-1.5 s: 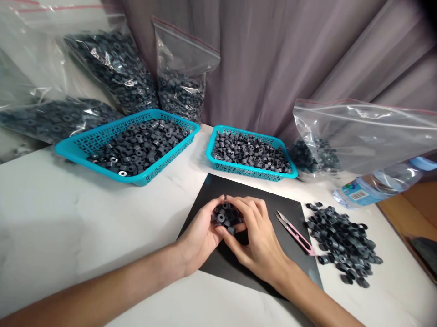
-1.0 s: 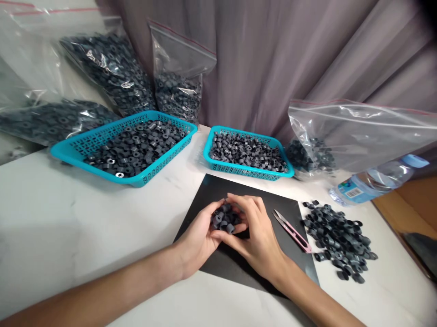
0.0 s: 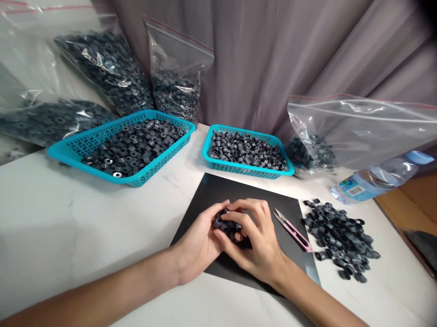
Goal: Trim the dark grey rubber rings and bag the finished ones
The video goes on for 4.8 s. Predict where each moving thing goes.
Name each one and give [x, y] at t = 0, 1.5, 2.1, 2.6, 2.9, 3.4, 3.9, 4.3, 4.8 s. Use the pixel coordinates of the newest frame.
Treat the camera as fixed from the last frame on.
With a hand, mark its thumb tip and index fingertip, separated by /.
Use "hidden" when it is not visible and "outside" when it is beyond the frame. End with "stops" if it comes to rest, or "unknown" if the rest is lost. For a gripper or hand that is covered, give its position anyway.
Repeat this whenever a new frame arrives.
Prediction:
pink thread snips: [293, 230] [293, 230] [293, 230] [293, 230] [289, 223] [277, 218] [267, 236] stops
handful of dark grey rubber rings: [226, 223] [224, 228] [230, 226] [234, 225] [234, 226] [234, 226] [232, 225] [232, 226] [235, 227]
dark grey rubber ring: hidden [254, 220] [256, 220] [256, 222] [255, 224] [256, 224] [254, 223] [255, 225] [257, 230]
left hand: [229, 206]/[237, 208] [244, 205]/[248, 224] [254, 212]/[249, 228] [255, 212]/[252, 229] [254, 216]/[249, 228] [254, 216]/[247, 227] [254, 214]/[249, 229] [254, 215]/[248, 231] [259, 221]/[254, 235]
right hand: [222, 231]/[223, 217] [258, 227]/[259, 220] [258, 231]/[261, 222] [256, 232]/[261, 225] [275, 226]/[282, 210] [289, 220]/[287, 227] [276, 241]/[269, 214] stops

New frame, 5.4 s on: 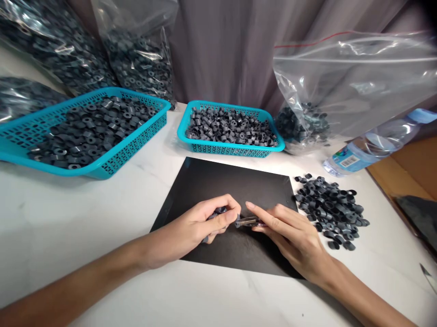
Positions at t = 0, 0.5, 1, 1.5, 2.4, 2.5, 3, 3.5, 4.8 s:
pink thread snips: [255, 222] [256, 223] [258, 225] [257, 223] [271, 227] [269, 231] [271, 228] [269, 226] [258, 220]
handful of dark grey rubber rings: [214, 218] [216, 218] [215, 219] [216, 218] [221, 217] [223, 218] [225, 217] [230, 223] [222, 218]
left hand: [242, 210]/[238, 226] [242, 212]/[238, 228] [242, 214]/[238, 228] [242, 212]/[239, 228] [243, 212]/[237, 230] [243, 214]/[238, 231] [239, 215]/[236, 226] [237, 232]/[248, 229] [235, 218]/[233, 218]
right hand: [262, 228]/[251, 204] [262, 228]/[250, 205] [263, 229]/[252, 208] [262, 230]/[254, 205] [249, 236]/[248, 227] [248, 236]/[247, 234] [252, 227]/[251, 231] [251, 228]/[250, 232] [263, 229]/[255, 208]

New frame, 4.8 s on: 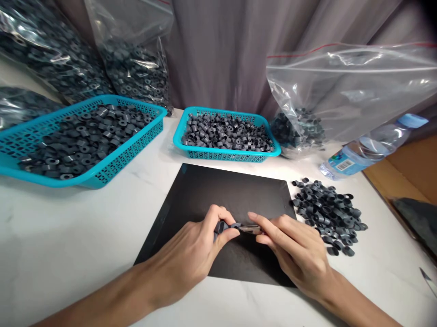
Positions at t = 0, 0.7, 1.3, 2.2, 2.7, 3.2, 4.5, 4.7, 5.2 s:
pink thread snips: [256, 230] [256, 231] [255, 232] [261, 231] [260, 230] [257, 231] [263, 231] stops
handful of dark grey rubber rings: [219, 228] [221, 232] [220, 234] [221, 230] [221, 229] [218, 228] [222, 236] stops
left hand: [233, 228]/[231, 227] [232, 232]/[232, 233] [235, 232]/[233, 236] [237, 229]/[234, 234] [236, 229]/[233, 232] [233, 226]/[229, 227] [235, 231]/[233, 236] stops
right hand: [261, 238]/[253, 217] [260, 238]/[252, 215] [261, 238]/[252, 215] [265, 238]/[258, 213] [266, 236]/[256, 210] [265, 238]/[254, 213] [265, 239]/[258, 211] stops

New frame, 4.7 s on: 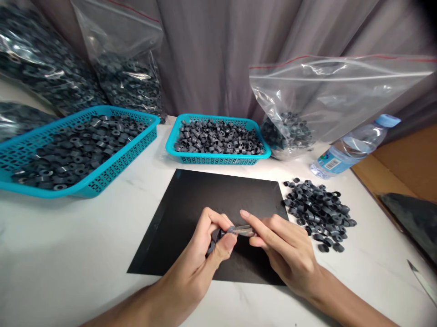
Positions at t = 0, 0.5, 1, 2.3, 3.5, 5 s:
pink thread snips: [249, 232] [250, 230] [255, 230] [264, 209] [248, 210] [248, 210]
handful of dark grey rubber rings: [214, 239] [215, 239] [215, 238] [216, 237] [195, 217] [215, 242]
dark grey rubber ring: [231, 230] [233, 229] [234, 230] [236, 235] [212, 197] [238, 231]
left hand: [227, 234]/[226, 239] [227, 235]/[226, 240] [229, 232]/[226, 237] [236, 236]/[231, 243] [212, 198]/[210, 206] [232, 224]/[231, 244]
right hand: [255, 239]/[246, 212] [257, 240]/[247, 213] [260, 238]/[253, 215] [253, 210]/[250, 209] [213, 303]/[187, 290] [244, 234]/[236, 225]

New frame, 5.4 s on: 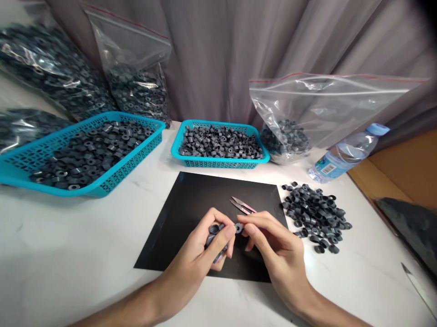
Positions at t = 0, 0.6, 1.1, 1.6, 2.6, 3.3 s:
left hand: [232, 225]/[230, 239] [234, 221]/[230, 238] [230, 218]/[233, 226] [238, 219]/[237, 234] [232, 225]/[231, 238] [231, 217]/[234, 237]
right hand: [248, 228]/[238, 220] [252, 222]/[239, 227] [243, 227]/[241, 220] [243, 230]/[242, 220] [237, 236]/[236, 231] [239, 238]/[229, 228]

